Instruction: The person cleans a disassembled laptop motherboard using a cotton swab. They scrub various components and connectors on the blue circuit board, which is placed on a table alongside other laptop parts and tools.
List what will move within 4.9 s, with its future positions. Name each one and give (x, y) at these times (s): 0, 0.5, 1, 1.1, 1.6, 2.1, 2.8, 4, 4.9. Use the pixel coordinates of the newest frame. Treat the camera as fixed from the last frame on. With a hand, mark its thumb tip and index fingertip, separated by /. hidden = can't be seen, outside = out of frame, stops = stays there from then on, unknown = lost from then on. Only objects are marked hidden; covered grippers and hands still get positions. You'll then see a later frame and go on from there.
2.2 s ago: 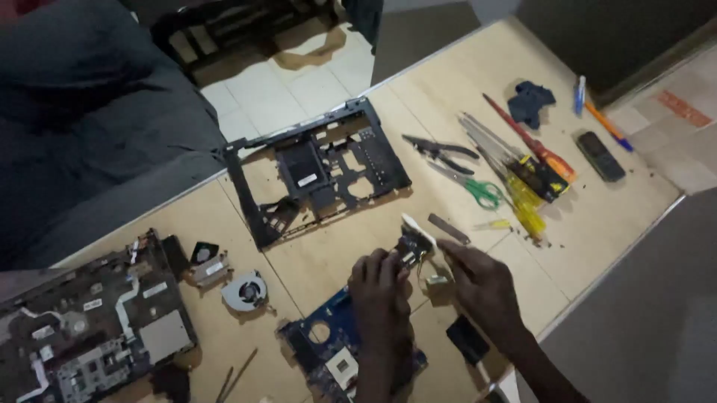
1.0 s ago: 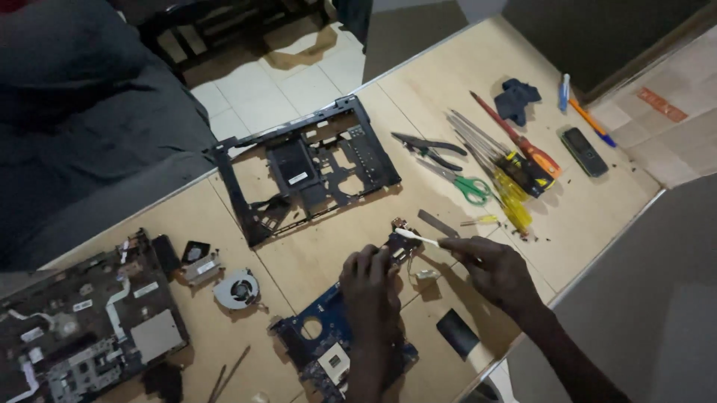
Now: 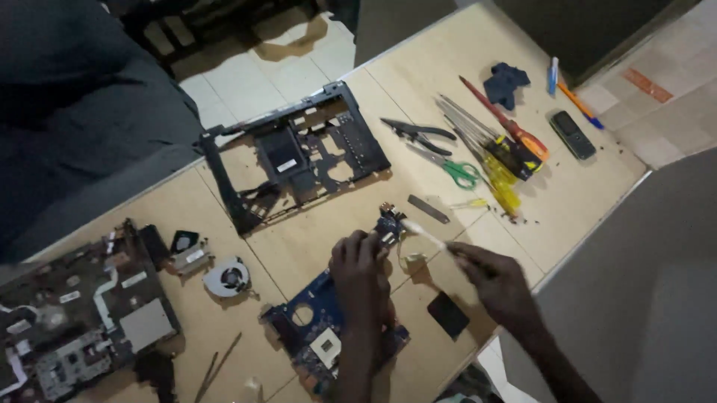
white and green toothbrush: (441, 244) (409, 241) (410, 245) (404, 256) (394, 254) (408, 264) (416, 255) (403, 242) (398, 253)
left hand: (376, 256)/(376, 235) (381, 251)/(375, 232) (385, 252)/(369, 230) (386, 252)/(369, 229) stops
right hand: (456, 262)/(448, 246) (425, 261)/(414, 241) (427, 274)/(419, 247) (424, 277)/(412, 260) (407, 270)/(402, 255) (430, 290)/(421, 267) (440, 283)/(426, 255) (424, 259)/(411, 243) (413, 267)/(400, 250)

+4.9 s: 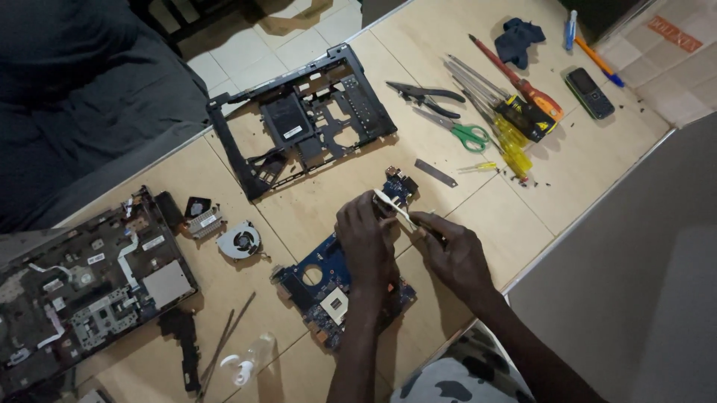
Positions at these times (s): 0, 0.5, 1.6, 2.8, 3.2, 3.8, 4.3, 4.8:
white and green toothbrush: (406, 216) (406, 216) (401, 218) (413, 230) (411, 229) (412, 230) (413, 230) (406, 219)
right hand: (421, 229)/(407, 213) (420, 228)/(408, 213) (413, 233)/(407, 219) (430, 250)/(419, 235) (427, 248)/(417, 234) (431, 250)/(418, 235) (431, 251)/(418, 235) (416, 234)/(408, 223)

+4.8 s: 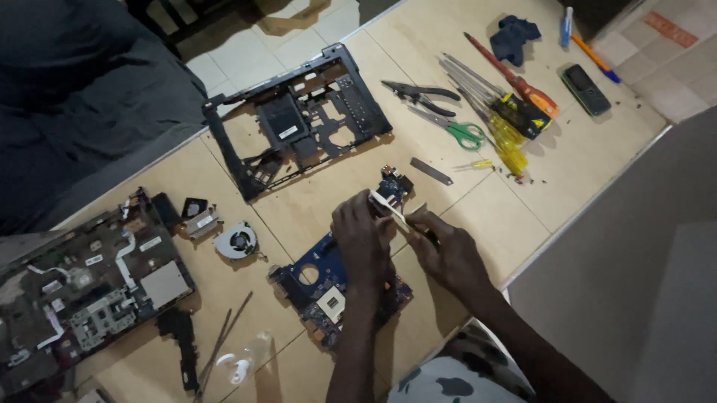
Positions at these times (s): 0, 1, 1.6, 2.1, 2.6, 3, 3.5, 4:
white and green toothbrush: (401, 218) (421, 201) (416, 189) (417, 192) (425, 188) (420, 188) (423, 189) (452, 191)
right hand: (411, 232)/(403, 222) (441, 225)/(424, 200) (422, 198)/(412, 181) (429, 202)/(416, 188) (444, 198)/(431, 186) (435, 197)/(424, 185) (437, 195)/(426, 182) (473, 203)/(459, 190)

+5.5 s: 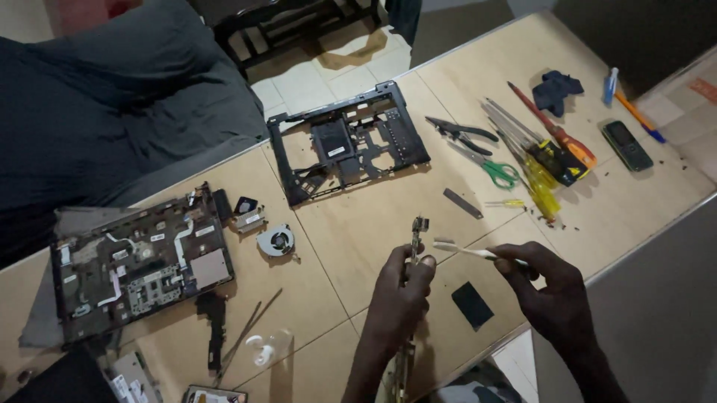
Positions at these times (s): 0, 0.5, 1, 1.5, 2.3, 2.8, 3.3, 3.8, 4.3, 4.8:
white and green toothbrush: (482, 254) (471, 249) (510, 262) (497, 244) (468, 245) (491, 224) (548, 195) (496, 225) (541, 187) (484, 230)
blue laptop motherboard: (410, 313) (422, 295) (406, 280) (407, 281) (407, 277) (416, 282) (422, 285) (424, 285) (421, 294) (429, 299)
left hand: (428, 257)/(433, 257) (436, 264)/(434, 253) (423, 264)/(424, 254) (427, 268)/(413, 250) (425, 267)/(405, 243) (439, 273)/(414, 232) (443, 282)/(415, 238) (445, 281)/(419, 243) (439, 288)/(440, 273) (447, 300)/(429, 276)
right hand: (500, 262)/(492, 253) (491, 256)/(483, 248) (535, 277)/(522, 272) (524, 267)/(522, 262) (503, 244)/(492, 240) (523, 221)/(515, 226) (586, 183)/(571, 189) (528, 208)/(516, 206) (558, 137)/(563, 173) (479, 169)/(519, 202)

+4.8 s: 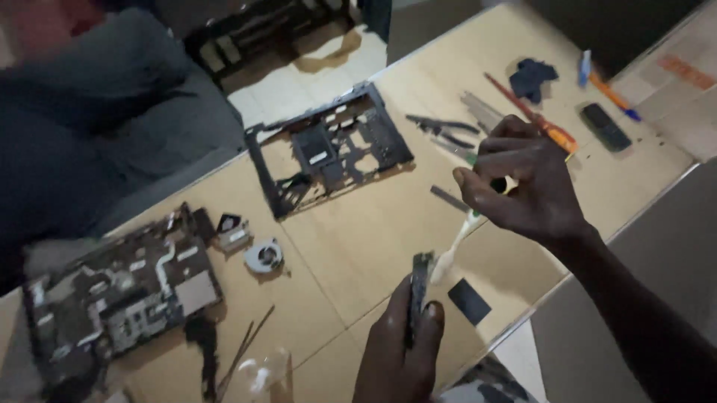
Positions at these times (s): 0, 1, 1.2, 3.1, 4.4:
white and green toothbrush: (464, 229) (465, 258) (502, 210) (424, 226) (456, 223)
blue laptop motherboard: (417, 305) (435, 320) (430, 325) (382, 303) (392, 309)
left hand: (434, 305)/(415, 280) (436, 315)/(434, 283) (441, 324)/(441, 294) (392, 311)/(428, 301) (400, 332)/(438, 302)
right hand: (454, 167)/(496, 198) (455, 170)/(502, 195) (469, 143)/(522, 162) (432, 167)/(453, 206) (441, 142)/(487, 169)

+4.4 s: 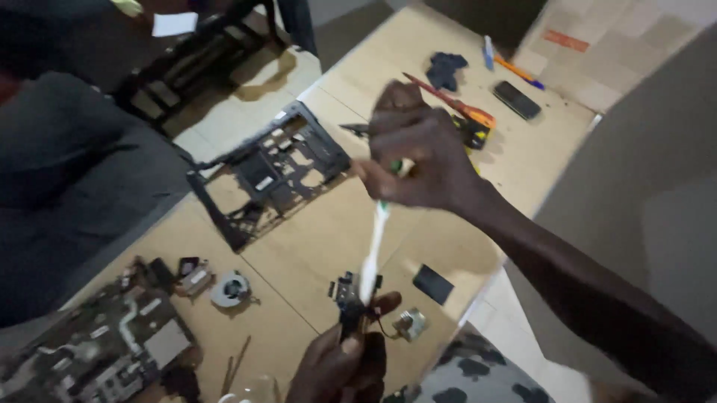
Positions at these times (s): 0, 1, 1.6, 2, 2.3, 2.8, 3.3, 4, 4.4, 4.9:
white and green toothbrush: (380, 226) (437, 212) (465, 273) (450, 257) (470, 262) (441, 230) (424, 229) (397, 232) (392, 235) (403, 234)
blue laptop motherboard: (354, 316) (350, 352) (381, 341) (371, 335) (368, 324) (372, 332) (354, 342) stops
left hand: (361, 335)/(398, 298) (323, 278)/(348, 247) (346, 253)/(372, 248) (357, 241)/(390, 238) (362, 237)/(365, 249) (376, 252)/(348, 246) (377, 265)/(355, 253) (375, 268)/(361, 247) (372, 265)/(360, 242) (370, 265)/(353, 245)
right hand: (348, 160)/(397, 173) (441, 220)/(425, 225) (455, 276)/(450, 267) (444, 259)/(435, 248) (463, 267)/(456, 252) (453, 243)/(446, 232) (438, 233)/(434, 232) (419, 239)/(397, 224) (424, 255)/(396, 234) (421, 248)/(406, 234)

